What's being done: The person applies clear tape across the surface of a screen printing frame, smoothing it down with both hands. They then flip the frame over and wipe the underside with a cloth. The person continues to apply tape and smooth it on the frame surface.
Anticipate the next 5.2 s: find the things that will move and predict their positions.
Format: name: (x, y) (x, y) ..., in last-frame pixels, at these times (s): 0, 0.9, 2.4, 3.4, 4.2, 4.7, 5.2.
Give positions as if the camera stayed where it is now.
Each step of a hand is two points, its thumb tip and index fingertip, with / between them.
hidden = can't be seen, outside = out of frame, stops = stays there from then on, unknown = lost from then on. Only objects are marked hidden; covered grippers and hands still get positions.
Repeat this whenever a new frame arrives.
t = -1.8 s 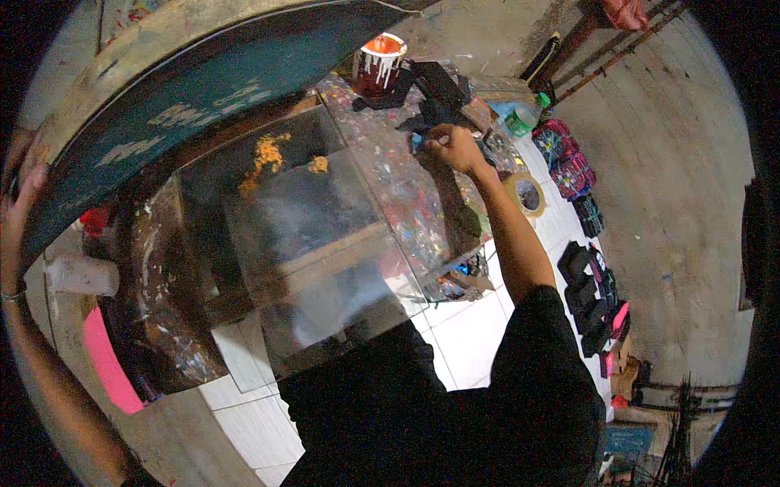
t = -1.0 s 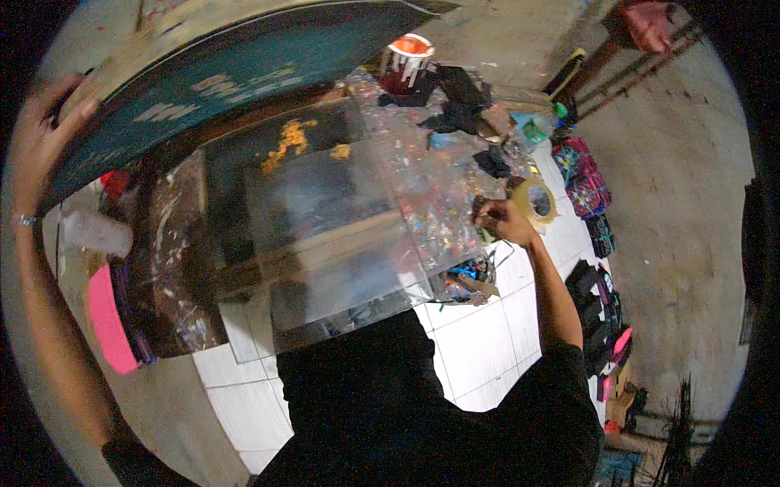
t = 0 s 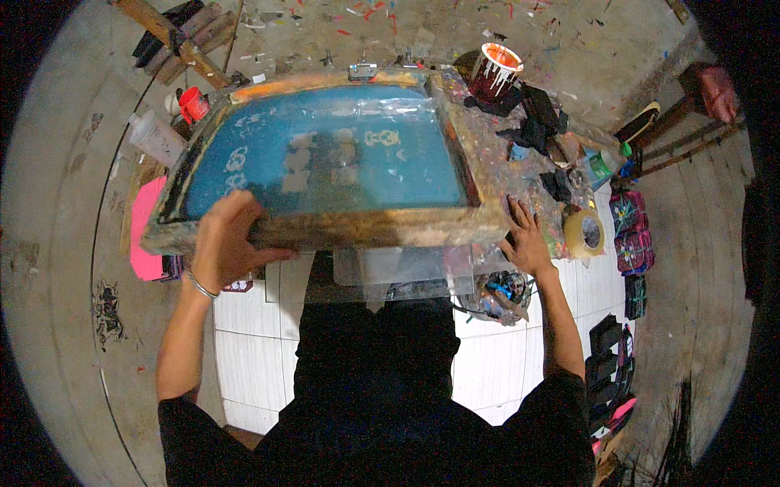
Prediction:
wooden screen printing frame with blue mesh: (331, 156) (332, 169) (337, 173) (346, 157) (330, 175) (334, 170) (339, 178)
left hand: (289, 258)/(257, 220) (304, 279)/(283, 248) (306, 285)/(286, 260) (267, 229)/(242, 197) (310, 285)/(292, 257) (297, 277)/(275, 248) (303, 283)/(288, 261)
right hand: (493, 240)/(498, 208) (494, 228)/(499, 195) (494, 209)/(501, 182) (513, 217)/(510, 185) (498, 204)/(503, 176) (500, 208)/(505, 178) (493, 203)/(499, 178)

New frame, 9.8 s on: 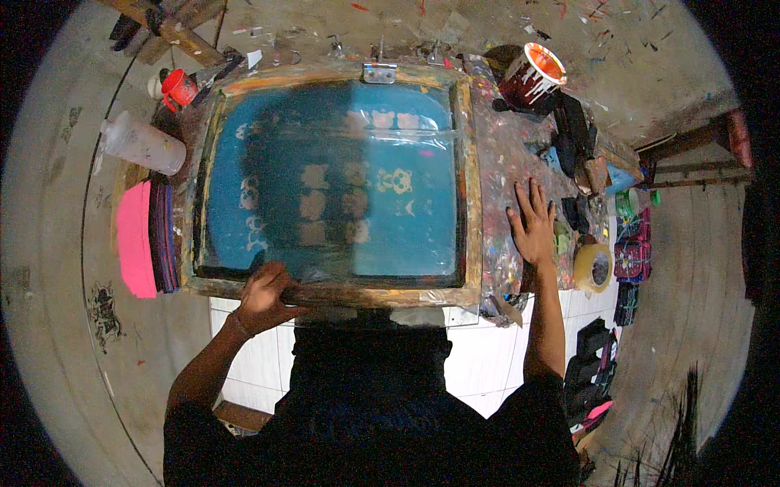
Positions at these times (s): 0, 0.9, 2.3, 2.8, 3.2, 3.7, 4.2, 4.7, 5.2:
wooden screen printing frame with blue mesh: (335, 185) (334, 184) (333, 184) (336, 185) (337, 188) (334, 182) (336, 180) (334, 178) (346, 173)
left hand: (301, 312)/(291, 286) (308, 309)/(296, 286) (298, 308)/(291, 284) (306, 309)/(293, 284) (300, 314)/(290, 289) (303, 307)/(290, 281) (304, 305)/(289, 279) (300, 307)/(291, 269) (466, 251)/(476, 228)

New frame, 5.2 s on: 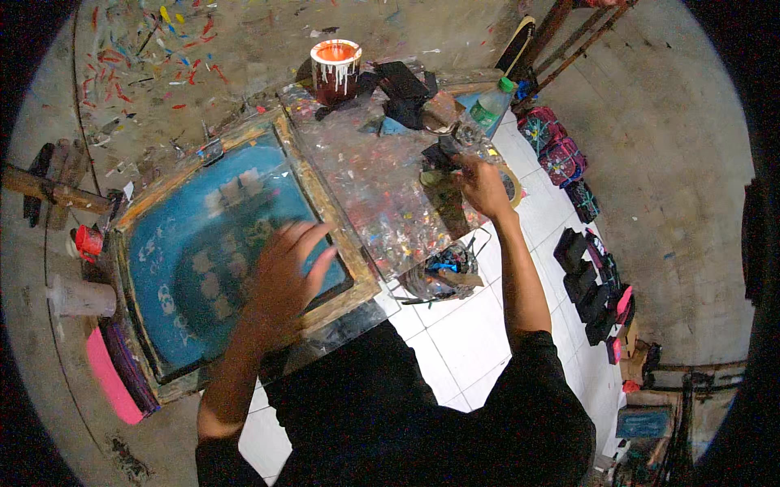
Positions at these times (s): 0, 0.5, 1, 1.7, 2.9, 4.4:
small blue scrap: (391, 127) (389, 130) (387, 134) (407, 115) hidden (384, 118)
black cloth rag: (405, 112) (392, 113) (401, 114) (419, 116) (416, 138) (412, 134)
left hand: (328, 254)/(324, 229) (370, 158)/(358, 130) (375, 164)/(361, 137) (375, 169)/(361, 127) (374, 171)/(359, 120) unknown
right hand: (457, 175)/(453, 156) (403, 129)/(388, 113) (400, 130)/(398, 126) (426, 115)/(426, 106) (433, 147)/(429, 140) (395, 117)/(391, 114)

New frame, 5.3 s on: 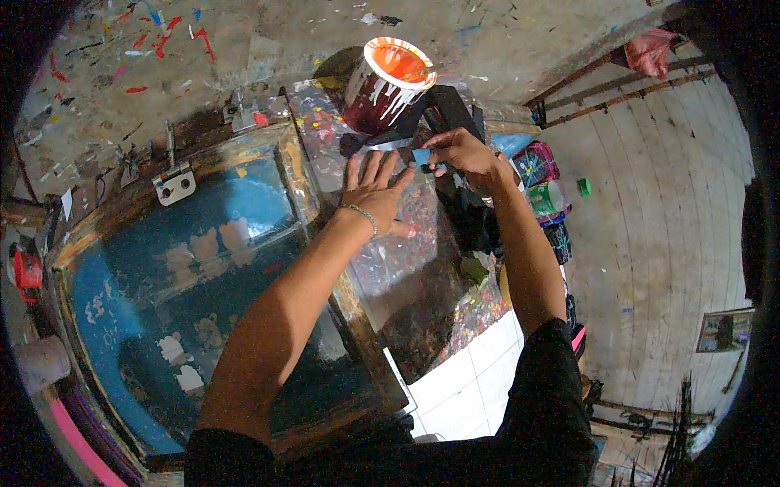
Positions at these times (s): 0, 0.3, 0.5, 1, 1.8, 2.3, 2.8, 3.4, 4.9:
small blue scrap: (422, 157) (412, 160) (415, 157) (415, 180) (418, 179) (416, 179) (423, 169) stops
small green scrap: (474, 268) (474, 268) (474, 268) (474, 268) (474, 268) (474, 268) (474, 268) (467, 268) (475, 332)
right hand: (430, 159)/(422, 154) (425, 159)/(415, 155) (426, 160)/(419, 155) (426, 179)/(414, 173) (427, 176)/(421, 173) (429, 169)/(422, 162) (422, 162)/(412, 146) (469, 264)/(470, 245) (456, 328)/(454, 321)

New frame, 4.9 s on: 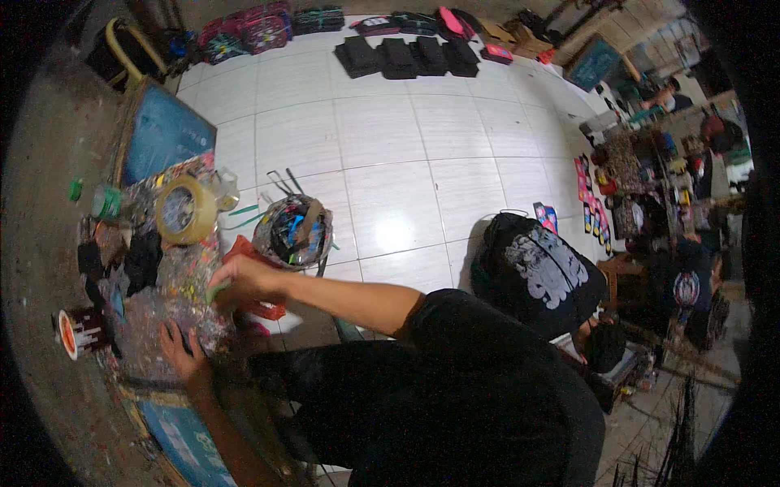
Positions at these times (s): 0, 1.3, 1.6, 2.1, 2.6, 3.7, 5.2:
small green scrap: (216, 292) (174, 270) (167, 285) (177, 283) stops
left hand: (187, 330)/(169, 317) (227, 308)/(192, 294) (231, 310)/(193, 293) unknown
right hand: (216, 305)/(212, 302) (187, 262)/(180, 260) (180, 277)/(174, 276) (188, 272)/(183, 271) stops

